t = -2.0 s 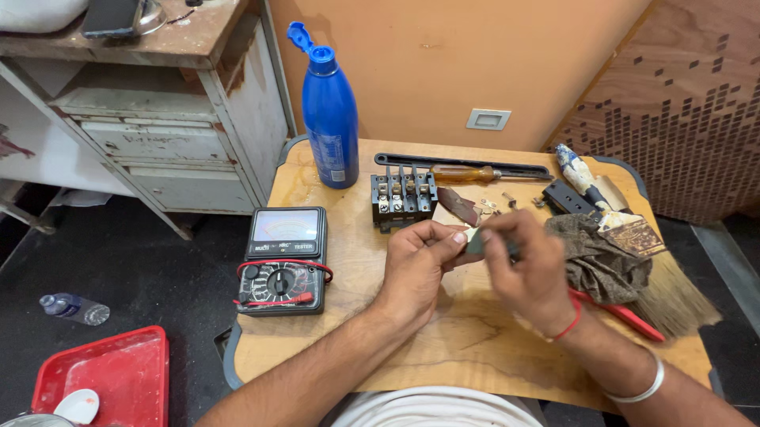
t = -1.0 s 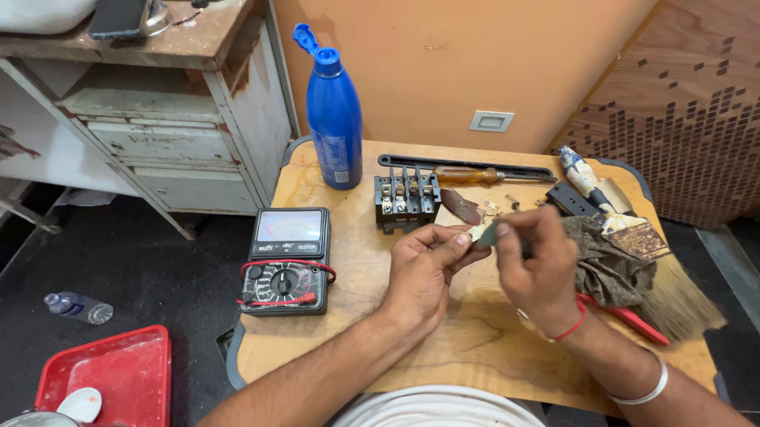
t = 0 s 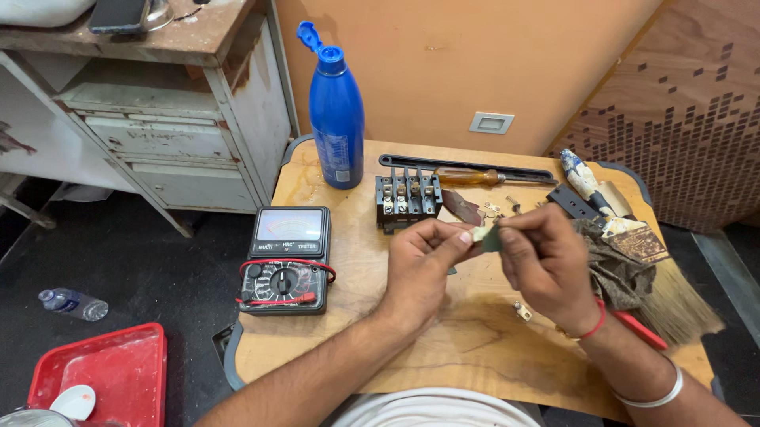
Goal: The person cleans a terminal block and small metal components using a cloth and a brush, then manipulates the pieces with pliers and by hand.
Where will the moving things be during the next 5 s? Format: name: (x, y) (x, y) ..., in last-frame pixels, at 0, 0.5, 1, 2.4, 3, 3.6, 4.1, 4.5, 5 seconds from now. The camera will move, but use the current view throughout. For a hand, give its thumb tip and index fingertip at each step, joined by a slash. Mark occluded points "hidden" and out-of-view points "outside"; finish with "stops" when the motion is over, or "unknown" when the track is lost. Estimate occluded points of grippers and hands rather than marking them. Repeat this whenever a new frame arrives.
green sandpaper piece: (490, 240) (478, 247) (476, 251) (491, 229) (510, 251) (495, 247) (482, 243) (487, 238) (488, 241)
left hand: (464, 233)/(468, 240) (467, 236)/(471, 240) (470, 236)/(472, 241) (461, 230)/(466, 236) (472, 241)/(466, 240) (466, 234)/(471, 227) (471, 237)/(475, 233) (472, 238)/(475, 231) (480, 247)/(484, 243)
right hand: (507, 235)/(508, 232) (493, 232)/(502, 232) (490, 241)/(492, 239) (509, 222)/(516, 220) (486, 262)/(484, 267) (506, 222)/(490, 228) (495, 230)/(487, 222) (502, 229)/(496, 220) (504, 226)/(501, 220)

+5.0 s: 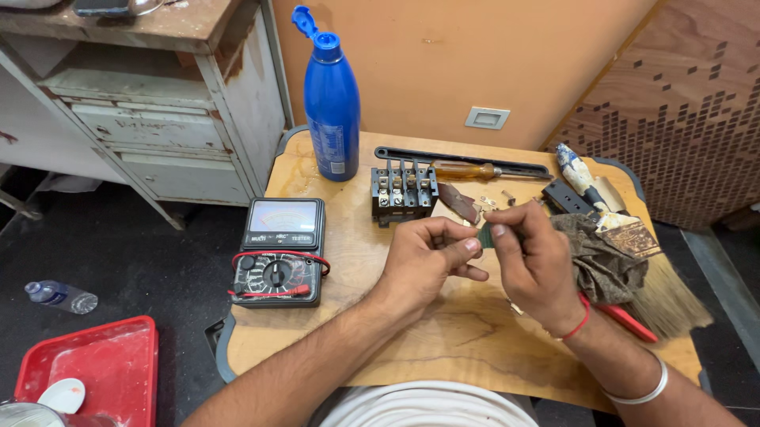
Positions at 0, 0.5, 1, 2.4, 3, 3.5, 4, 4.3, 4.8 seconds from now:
green sandpaper piece: (486, 236) (480, 240) (485, 234) (484, 232) (484, 227) (486, 236) (479, 243) (481, 241) (501, 254)
dirty olive cloth: (600, 259) (600, 259) (600, 259) (600, 259) (600, 259) (600, 259) (600, 259) (600, 259) (570, 246)
left hand: (477, 243)/(481, 239) (471, 237)/(475, 233) (470, 236)/(475, 233) (469, 233)/(474, 228) (470, 234)/(473, 229) (469, 231)/(475, 229) (468, 230)/(474, 227) (464, 227)/(468, 225) (461, 224)/(464, 220)
right hand: (501, 221)/(499, 216) (495, 227)/(493, 222) (501, 226)/(497, 219) (501, 224)/(497, 217) (501, 216)/(500, 210) (502, 222)/(502, 216) (497, 226)/(499, 220) (498, 228)/(499, 223) (517, 243)/(511, 216)

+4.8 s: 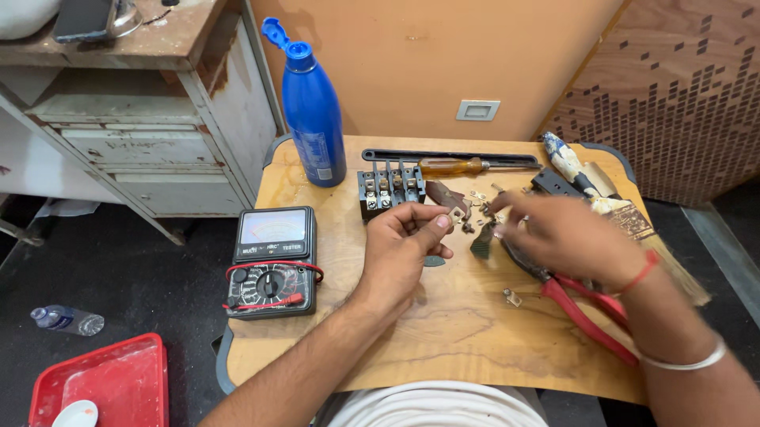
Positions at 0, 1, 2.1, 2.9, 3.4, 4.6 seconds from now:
dirty olive cloth: (553, 232) (490, 212) (492, 239) (486, 234) (487, 237) (490, 249)
left hand: (446, 219)/(449, 215) (462, 235)/(453, 204) (483, 232)/(468, 220) (462, 231)/(461, 215) (475, 235)/(457, 223) (465, 259)/(460, 249)
right hand: (505, 234)/(498, 207) (496, 199)/(501, 190) (504, 220)/(484, 211) (497, 217)/(482, 200) (494, 229)/(481, 207) (488, 238)/(480, 229)

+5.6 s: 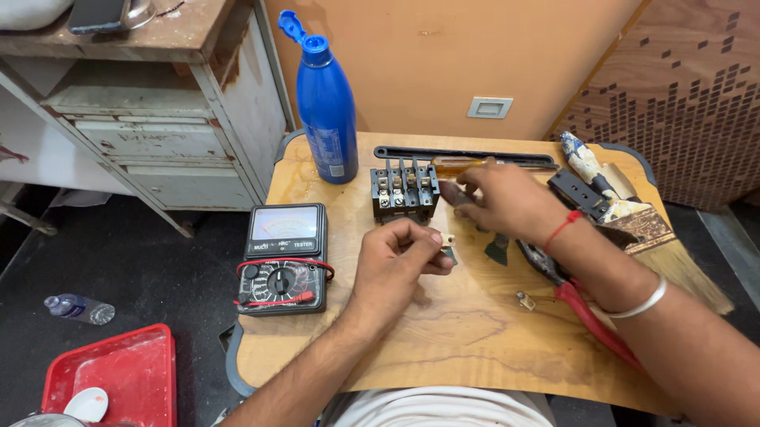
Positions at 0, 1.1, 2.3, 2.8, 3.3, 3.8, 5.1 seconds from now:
brown sandpaper piece: (455, 195) (501, 224) (500, 233) (497, 233) (496, 227) (500, 233) (487, 238)
small brass contact: (446, 240) hidden hidden hidden hidden (487, 214) (539, 219)
left hand: (434, 238)/(437, 247) (477, 214)/(470, 230) (490, 243)/(496, 230) (484, 241)/(490, 234) (479, 227)/(479, 221) (480, 220)/(477, 217) (428, 205)/(441, 144)
right hand: (458, 210)/(460, 182) (492, 251)/(496, 205) (508, 233)/(517, 221) (509, 234)/(510, 237) (483, 246)/(485, 205) (494, 227)/(478, 236) (472, 248)/(469, 247)

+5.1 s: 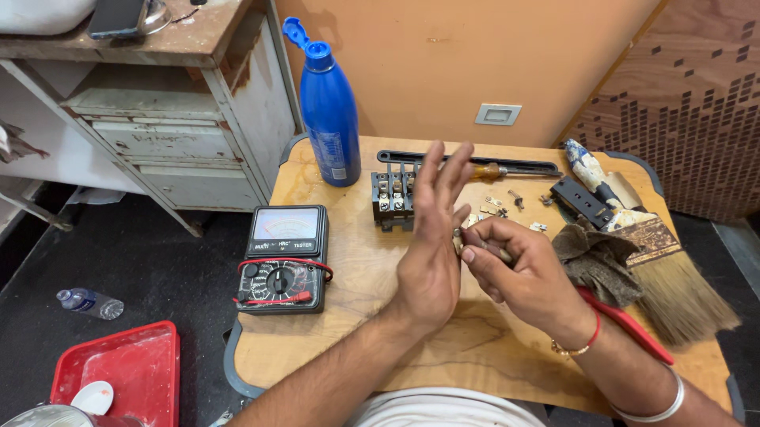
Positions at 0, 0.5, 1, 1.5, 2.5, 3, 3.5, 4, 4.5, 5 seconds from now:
brown sandpaper piece: (482, 244) (524, 237) (521, 225) (519, 213) (505, 224) (510, 222) (509, 221) (508, 218) (517, 224) (512, 218)
small brass contact: (458, 242) (488, 236) (487, 216) (502, 206) (496, 217) (498, 219) (499, 218) (497, 216) (496, 219) (499, 224)
left hand: (421, 210)/(439, 150) (482, 229)/(476, 235) (473, 208)/(477, 216) (488, 209)/(489, 212) (488, 222)/(490, 225) (490, 228)/(492, 228) (491, 227)/(494, 226) (488, 224)/(490, 228) (479, 227)/(481, 226) (487, 234)/(487, 235)
right hand: (470, 254)/(468, 253) (498, 246)/(493, 240) (540, 224)/(534, 246) (525, 219)/(519, 235) (505, 220)/(514, 231) (511, 218)/(514, 230) (510, 219)/(514, 237) (510, 218)/(515, 235) (519, 231)/(519, 250) (507, 224)/(521, 244)

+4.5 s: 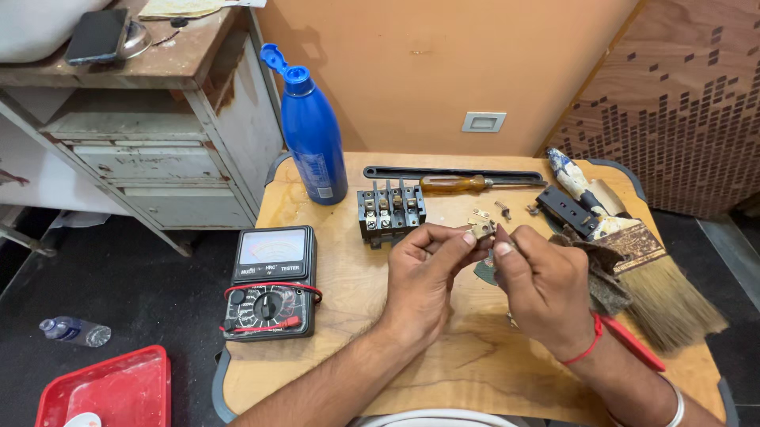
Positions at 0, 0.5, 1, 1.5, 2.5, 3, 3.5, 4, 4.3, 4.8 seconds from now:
brown sandpaper piece: (501, 236) (497, 230) (493, 231) (487, 238) (489, 244) (482, 248) (484, 240) (480, 238) (474, 244) (474, 243)
small brass contact: (481, 231) (484, 236) (483, 234) (476, 235) hidden hidden (474, 246) hidden hidden hidden
left hand: (465, 240)/(467, 238) (473, 247)/(474, 246) (473, 250)/(474, 249) (467, 243)/(470, 243) (473, 251)/(470, 250) (473, 253)/(474, 253) (471, 249)/(473, 249) (466, 245)/(469, 246) stops
right hand: (504, 243)/(505, 261) (492, 236)/(507, 256) (490, 237)/(503, 255) (485, 244)/(491, 258) (487, 259)/(499, 261) (485, 261)/(499, 267) (485, 252)/(486, 248) (481, 249)/(485, 248) (473, 252)/(487, 257) (471, 253)/(484, 256)

